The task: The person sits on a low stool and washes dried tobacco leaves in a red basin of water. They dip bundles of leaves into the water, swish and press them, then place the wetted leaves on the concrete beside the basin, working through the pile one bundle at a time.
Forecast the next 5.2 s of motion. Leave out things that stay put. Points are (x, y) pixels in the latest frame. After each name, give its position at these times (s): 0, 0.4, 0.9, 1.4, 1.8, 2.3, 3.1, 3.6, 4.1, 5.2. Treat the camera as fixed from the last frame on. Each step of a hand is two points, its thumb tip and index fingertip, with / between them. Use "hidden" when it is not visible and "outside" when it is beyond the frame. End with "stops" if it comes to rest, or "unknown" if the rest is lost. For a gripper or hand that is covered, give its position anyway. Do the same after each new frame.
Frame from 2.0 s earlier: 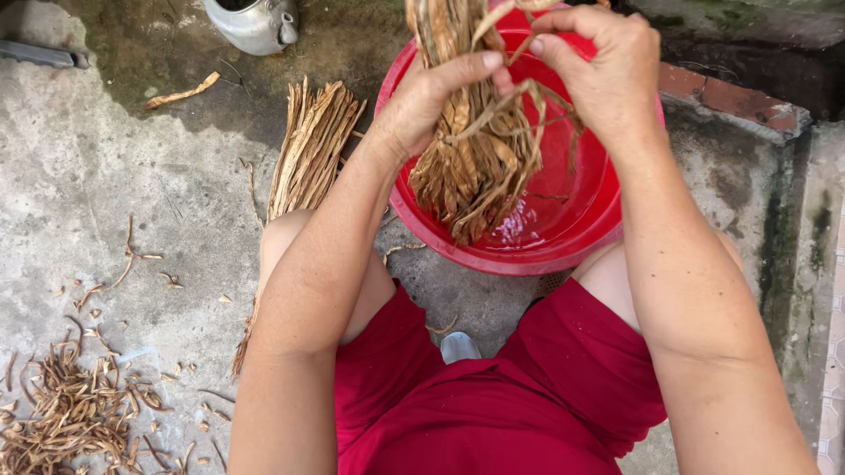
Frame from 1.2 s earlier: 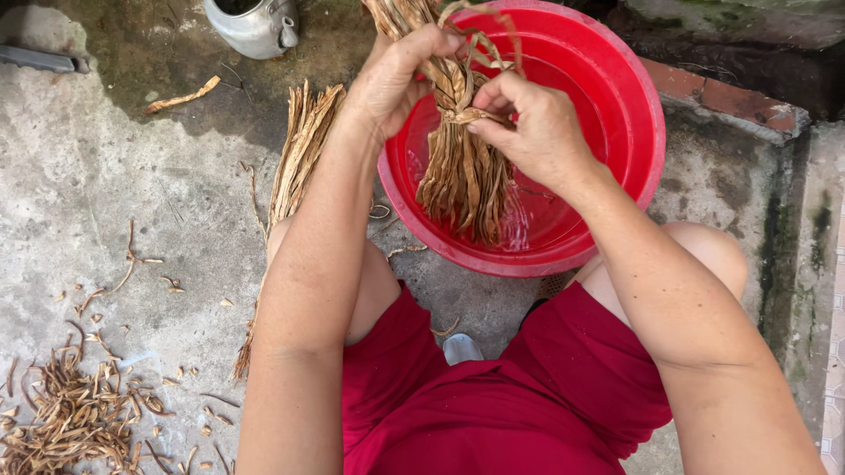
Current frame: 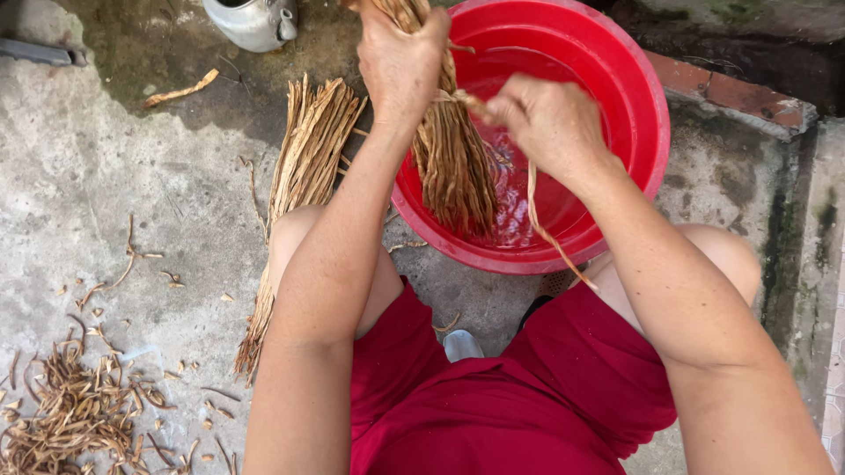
large bundle of dried tobacco leaves: (440, 106) (449, 109) (429, 105) (446, 110) (440, 106) (430, 95) (397, 92) (434, 101) (413, 93) (446, 107)
long twisted tobacco leaf strand: (515, 132) (523, 90) (472, 177) (499, 100) (474, 137) (560, 41) (614, 16) (601, 9) (619, 28) (575, 35)
left hand: (433, 26)/(389, 2) (439, 30)/(410, 4) (407, 7)/outside (430, 24)/(404, 4) (432, 22)/(429, 16) (430, 50)/(438, 32) (387, 41)/(392, 19) (446, 66)/(442, 28) (408, 41)/(407, 17) (458, 46)/(454, 21)
right hand: (487, 115)/(494, 124) (504, 75)/(497, 93) (457, 166)/(458, 194) (516, 98)/(513, 103) (479, 122)/(478, 124) (605, 31)/(608, 38) (697, 13)/(697, 21) outside/(742, 5) (679, 43)/(666, 46) (532, 62)/(526, 53)

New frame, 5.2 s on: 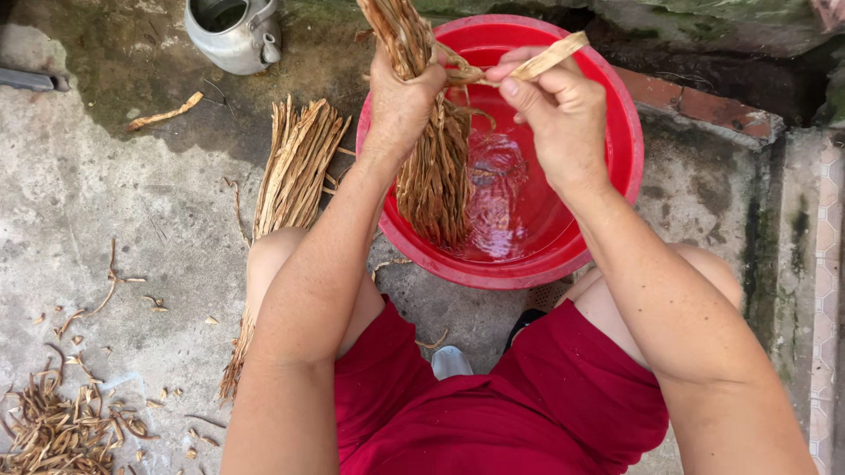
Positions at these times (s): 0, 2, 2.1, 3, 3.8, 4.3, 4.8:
large bundle of dried tobacco leaves: (429, 125) (265, 227) (277, 228) (286, 204) stops
long twisted tobacco leaf strand: (548, 58) hidden hidden hidden (491, 162) (503, 172) (514, 185)
left hand: (438, 68)/(433, 44) (212, 232)/(235, 212) (228, 242)/(251, 229) (307, 142)/(305, 114) (464, 200)/(457, 211) (496, 224)/(498, 229) (494, 252)/(492, 262)

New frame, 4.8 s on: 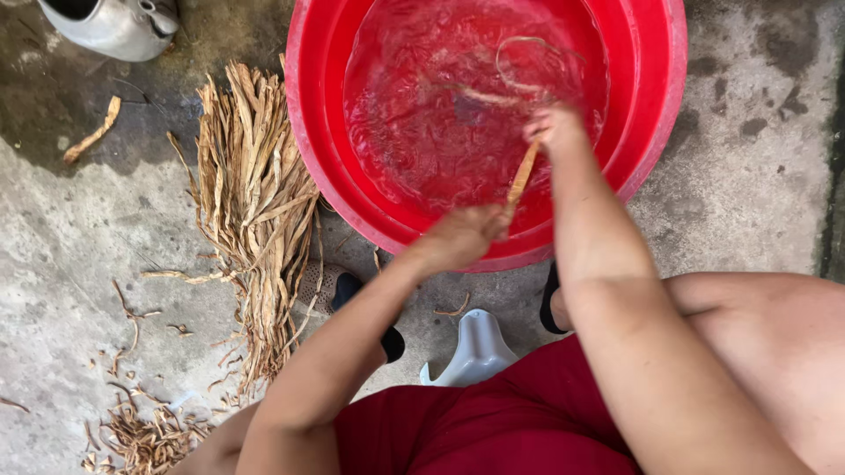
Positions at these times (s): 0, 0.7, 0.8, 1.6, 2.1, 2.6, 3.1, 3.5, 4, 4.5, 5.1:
long twisted tobacco leaf strand: (515, 106) (445, 94) (466, 82) (436, 75) (423, 27) (445, 82) (405, 85) (390, 79) (411, 85) (521, 103) (446, 67)
left hand: (503, 208)/(504, 215) (463, 193)/(461, 180) (477, 200)/(475, 183) (477, 192)/(471, 199) (388, 120)/(404, 119) (441, 132)/(438, 135) (416, 92)/(436, 99) (413, 88)/(437, 96) (460, 130)/(473, 140) (515, 179)/(521, 193) (462, 168)/(472, 164)
right hand: (546, 97)/(528, 98) (427, 127)/(421, 133) (466, 112)/(462, 120) (461, 119)/(456, 130) (547, 42)/(537, 54) (475, 105)/(463, 115) (418, 130)/(416, 162) (427, 142)/(420, 164) (451, 113)/(457, 111) (546, 75)/(526, 71) (417, 126)/(414, 132)

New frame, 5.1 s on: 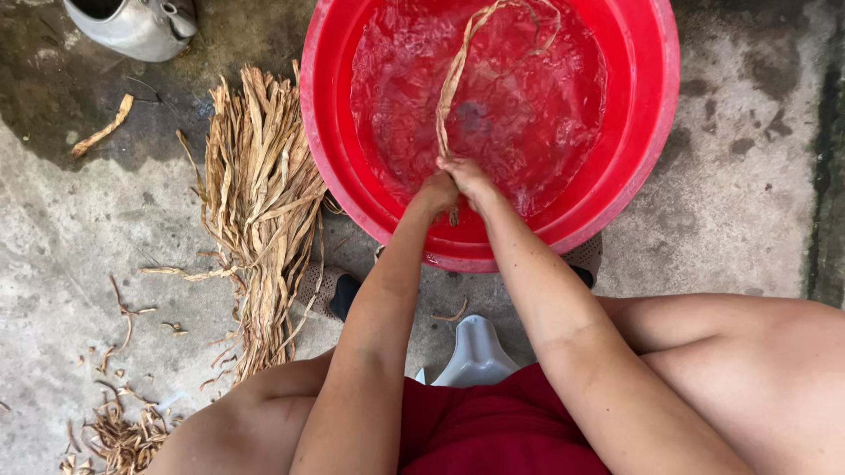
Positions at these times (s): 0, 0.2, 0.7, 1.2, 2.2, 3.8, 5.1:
long twisted tobacco leaf strand: (452, 79) (457, 61) (442, 56) (424, 120) (718, 145) (683, 222) (683, 222)
left hand: (464, 177)/(473, 173) (485, 180)/(483, 178) (397, 114)/(405, 106) (421, 137)/(441, 144) outside (263, 250)/(249, 236) (263, 226)/(251, 226)
right hand: (422, 134)/(419, 140) (453, 131)/(445, 138) (515, 67)/(529, 68) (412, 167)/(413, 180) (697, 240)/(687, 238) (643, 117)/(614, 71) (610, 142)/(597, 99)

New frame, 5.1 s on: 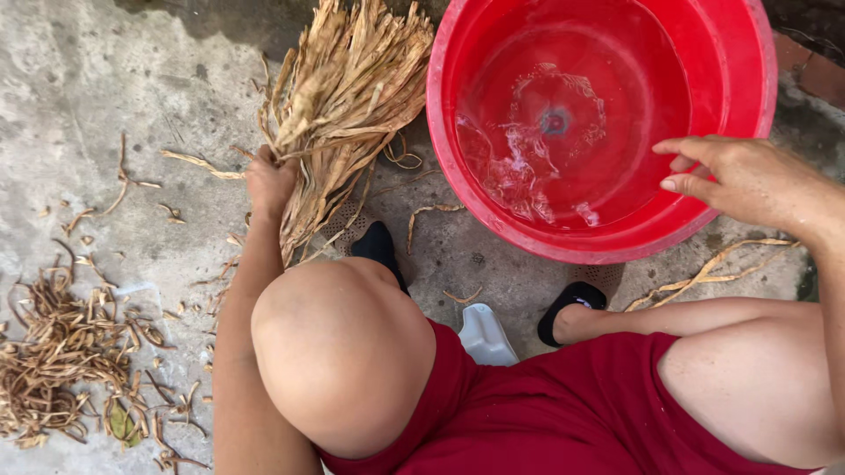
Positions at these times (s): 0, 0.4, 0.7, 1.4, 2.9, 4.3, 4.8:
small bunch of dried tobacco leaves: (293, 125) (303, 151) (288, 136) (284, 131) (132, 85) (701, 116) (673, 96)
left hand: (301, 148)/(287, 144) (334, 186)/(299, 189) (312, 153)/(305, 149) (292, 146)/(286, 144) (174, 99)/(175, 86) outside (482, 62)/(478, 29)
right hand: (669, 184)/(666, 145) (657, 176)/(652, 135) (654, 172)/(651, 133) (671, 184)/(662, 152) (643, 158)/(640, 122) (714, 46)/(723, 51) unknown

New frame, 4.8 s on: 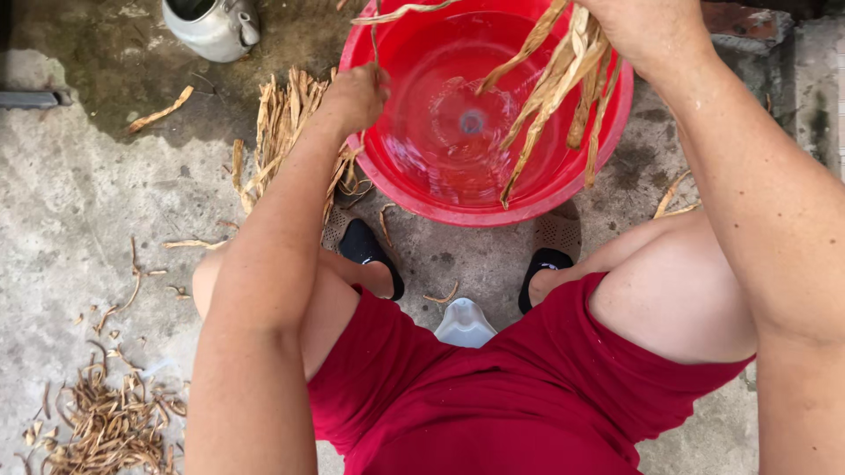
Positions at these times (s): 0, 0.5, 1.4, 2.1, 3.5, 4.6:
small bunch of dried tobacco leaves: (545, 61) (534, 59) (475, 111) (447, 101) (475, 106) (461, 109)
left hand: (394, 89)/(384, 67) outside (480, 156)/(480, 169) (440, 123)/(462, 133) (516, 181)/(498, 175) (483, 102)/(480, 115)

